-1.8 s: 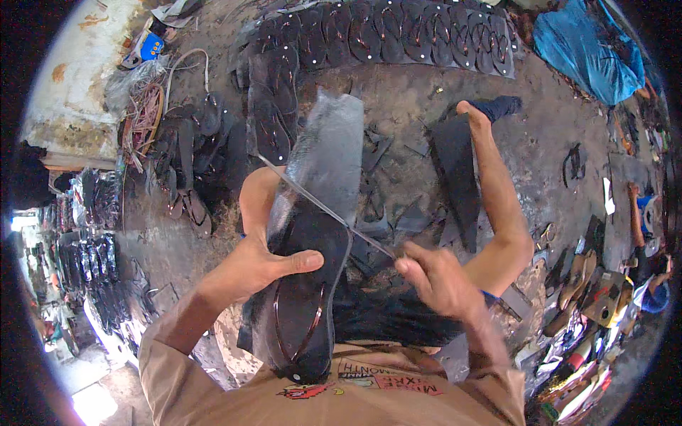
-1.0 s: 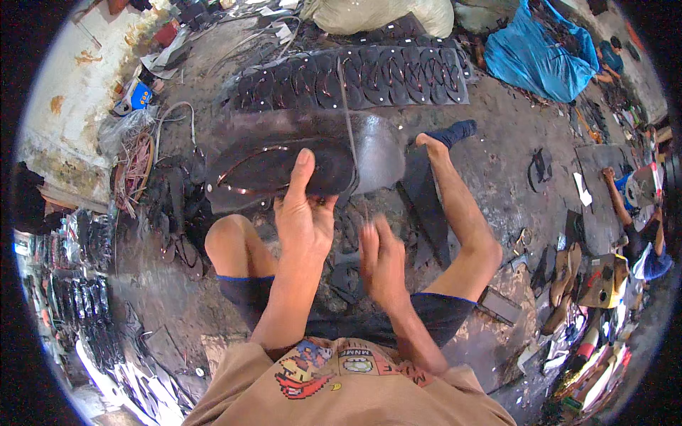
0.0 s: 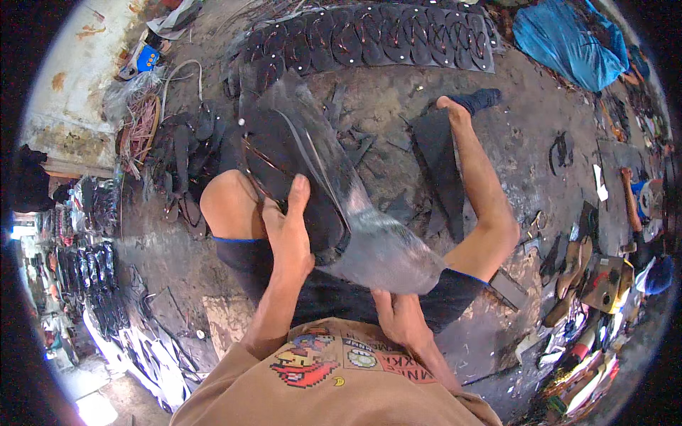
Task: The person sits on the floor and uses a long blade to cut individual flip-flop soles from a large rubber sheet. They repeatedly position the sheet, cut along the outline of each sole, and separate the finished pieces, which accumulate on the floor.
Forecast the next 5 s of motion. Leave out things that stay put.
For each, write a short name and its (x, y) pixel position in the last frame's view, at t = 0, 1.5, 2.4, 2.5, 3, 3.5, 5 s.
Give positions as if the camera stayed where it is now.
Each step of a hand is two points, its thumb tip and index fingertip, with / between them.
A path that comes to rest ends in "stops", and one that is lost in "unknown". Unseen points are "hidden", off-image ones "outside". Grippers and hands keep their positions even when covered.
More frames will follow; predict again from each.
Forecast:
long knife: (325, 192) (397, 87) (340, 253) (322, 222) (348, 245) (370, 264) (558, 271)
black flip-flop: (290, 183) (333, 194) (306, 280) (308, 277) (245, 96) (286, 193) hidden
black flip-flop: (437, 160) (437, 160) (437, 160) (437, 160) (437, 160) (437, 160) (391, 146)
left hand: (295, 178)/(289, 176) (347, 252)/(319, 214) (300, 224)/(307, 227) (308, 226)/(311, 229) (236, 176)/(242, 161) (315, 226)/(313, 208) (410, 172)/(406, 157)
right hand: (375, 289)/(373, 278) (378, 143)/(376, 149) (382, 293)/(386, 288) (370, 261)/(372, 254) (412, 177)/(401, 186) (401, 319)/(403, 312) (535, 285)/(520, 277)

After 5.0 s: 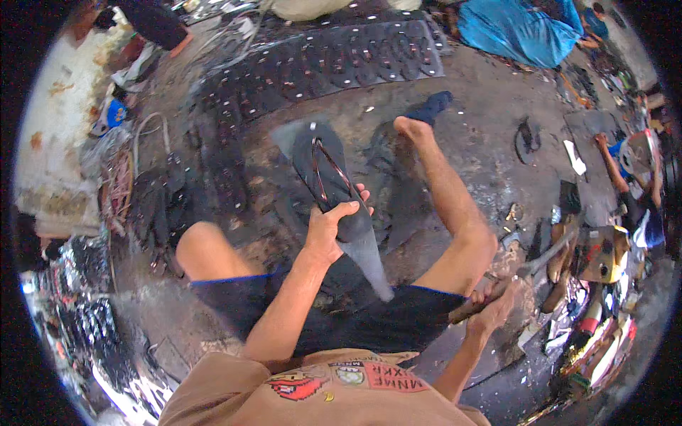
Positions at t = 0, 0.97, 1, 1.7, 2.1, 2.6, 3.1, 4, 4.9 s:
long knife: (538, 263) (279, 242) (277, 238) (322, 135) (320, 302) (262, 239) (267, 119) (326, 233) (285, 243)
black flip-flop: (330, 183) (263, 242) (262, 241) (283, 275) (256, 313) (261, 308) (239, 259) (276, 250) (276, 274)
left hand: (360, 201)/(356, 186) (273, 265)/(271, 251) (272, 264)/(271, 251) (266, 236)/(260, 211) (234, 264)/(238, 240) (256, 269)/(247, 247) (251, 240)/(238, 200) (290, 253)/(277, 232) (285, 293)/(284, 274)
right hand: (516, 282)/(499, 278) (320, 286)/(333, 282) (315, 274)/(328, 271) (312, 226)/(317, 205) (367, 350)/(367, 341) (315, 268)/(320, 248) (318, 180)/(306, 148) (370, 298)/(374, 288) (323, 288)/(325, 282)

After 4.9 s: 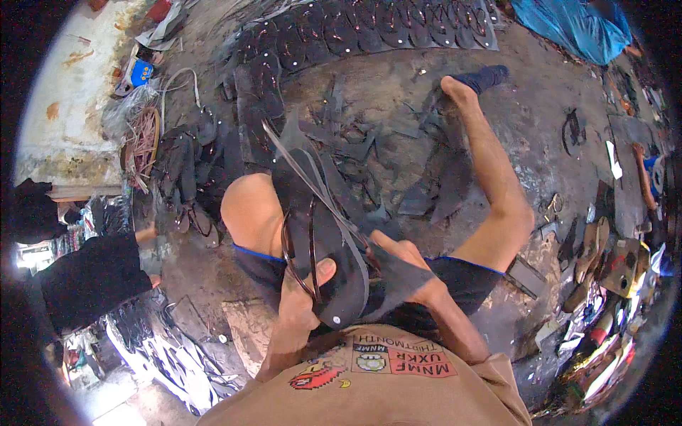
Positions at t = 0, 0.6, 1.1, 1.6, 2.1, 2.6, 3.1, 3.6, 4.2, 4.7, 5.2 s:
long knife: (330, 204) (381, 110) (352, 250) (318, 223) (381, 97) (390, 199) (448, 212) (537, 199) (490, 185) (455, 207) (398, 218)
black flip-flop: (322, 240) (334, 239) (315, 294) (312, 301) (276, 185) (315, 190) (306, 218) (232, 161) stops
black flip-flop: (256, 141) (256, 141) (256, 141) (256, 141) (256, 141) (256, 141) (256, 141) (256, 141) (227, 99) (330, 153) (357, 174)
black flip-flop: (266, 91) (266, 91) (266, 91) (266, 91) (266, 91) (266, 91) (266, 91) (266, 91) (241, 47) (361, 90) (378, 115)
left hand: (331, 262)/(328, 239) (342, 275)/(335, 246) (290, 227)/(312, 225) (305, 244)/(315, 231) (295, 175)/(324, 159) (318, 188)/(326, 175) (329, 263)/(312, 217) (267, 176)/(266, 181) (246, 131)/(235, 128) (337, 172)/(338, 169) (371, 192)/(371, 193)
right hand: (369, 258)/(370, 251) (354, 177)/(355, 179) (397, 304)/(401, 294) (379, 260)/(392, 256) (398, 184)/(391, 199) (409, 265)/(420, 261) (460, 195)/(442, 210) (542, 214)/(519, 214) (485, 212)/(465, 218) (447, 215)/(439, 217) (399, 246)/(408, 256)

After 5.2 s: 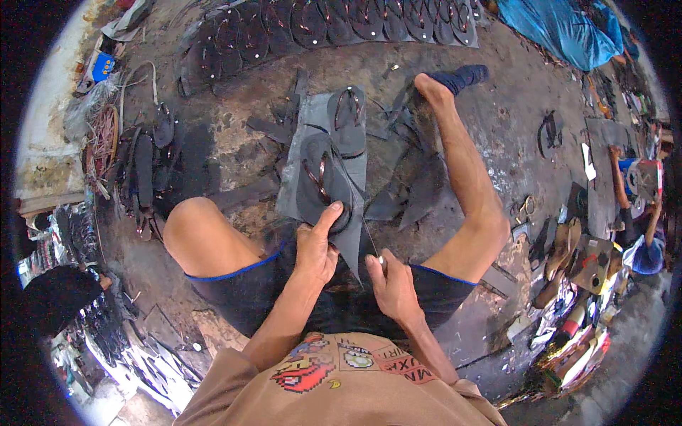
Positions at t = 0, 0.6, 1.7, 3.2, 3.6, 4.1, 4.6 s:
long knife: (368, 229) (344, 171) (358, 108) (286, 233) (310, 213) (342, 187) (327, 201)
black flip-flop: (323, 183) (327, 180) (265, 237) (257, 326) (227, 293) (222, 171) (268, 214)
black flip-flop: (348, 120) (344, 115) (398, 161) stops
left hand: (339, 205)/(339, 203) (339, 204)/(342, 199) (250, 314)/(253, 281) (258, 282)/(221, 206) (218, 272)/(247, 211) (243, 149)/(256, 135) (298, 230)/(291, 195)
right hand: (369, 259)/(378, 267) (353, 205)/(362, 210) (355, 114)/(357, 127) (346, 277)/(356, 271) (346, 192)/(345, 210) (359, 256)/(368, 246) (389, 279)/(390, 261)

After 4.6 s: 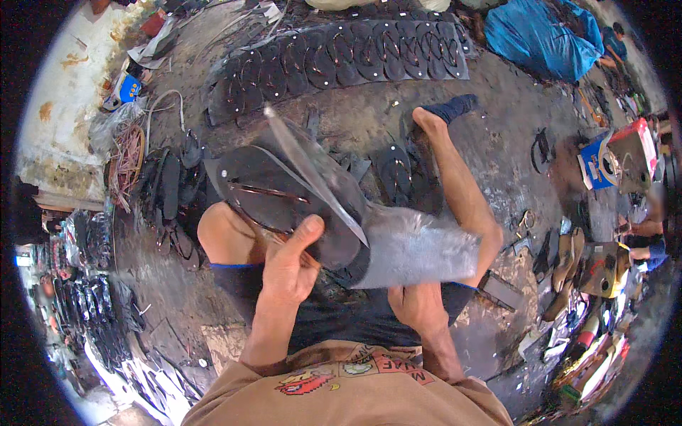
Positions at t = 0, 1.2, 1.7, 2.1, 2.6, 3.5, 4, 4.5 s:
long knife: (336, 208) hidden (339, 161) (340, 314) (309, 223) (293, 290) (395, 177) (375, 266)
black flip-flop: (288, 204) (293, 233) (309, 285) (291, 313) (300, 310) (293, 340) (281, 212) (292, 214)
left hand: (311, 219)/(306, 197) (308, 255)/(299, 242) (278, 238)/(279, 222) (261, 261)/(273, 256) (290, 267)/(289, 245) (316, 323)/(313, 309) (311, 277)/(326, 229) (295, 220)/(295, 207)
right hand: (390, 275)/(390, 260) (328, 167)/(331, 178) (330, 250)/(333, 236) (383, 362)/(386, 354) (337, 243)/(338, 245) (350, 313)/(360, 308) (393, 251)/(380, 259) (398, 321)/(395, 315)

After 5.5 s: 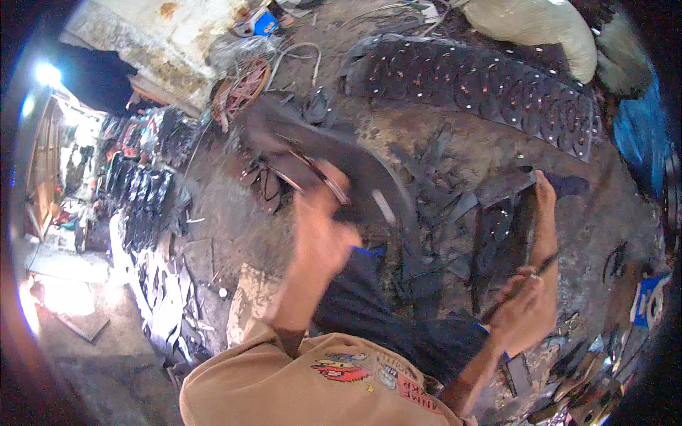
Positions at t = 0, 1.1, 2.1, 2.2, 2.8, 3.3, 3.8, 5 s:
long knife: (538, 269) (514, 382) (470, 336) (425, 268) (413, 209) (558, 178) (431, 252) (582, 175)
black flip-flop: (493, 240) (493, 203) (441, 221) (427, 225) (420, 211) (459, 256) (387, 294) (465, 190)
left hand: (331, 187)/(334, 176) (480, 207)/(474, 193) (419, 229)/(420, 222) (409, 232)/(414, 224) (403, 231)/(402, 232) (424, 291)/(427, 252) (384, 233)/(383, 213) (468, 233)/(473, 195)
right hand: (532, 280)/(522, 277) (493, 391)/(489, 390) (473, 353)/(478, 343) (426, 337)/(430, 331) (425, 258)/(436, 260) (500, 210)/(492, 219) (445, 322)/(439, 313) (523, 192)/(516, 192)

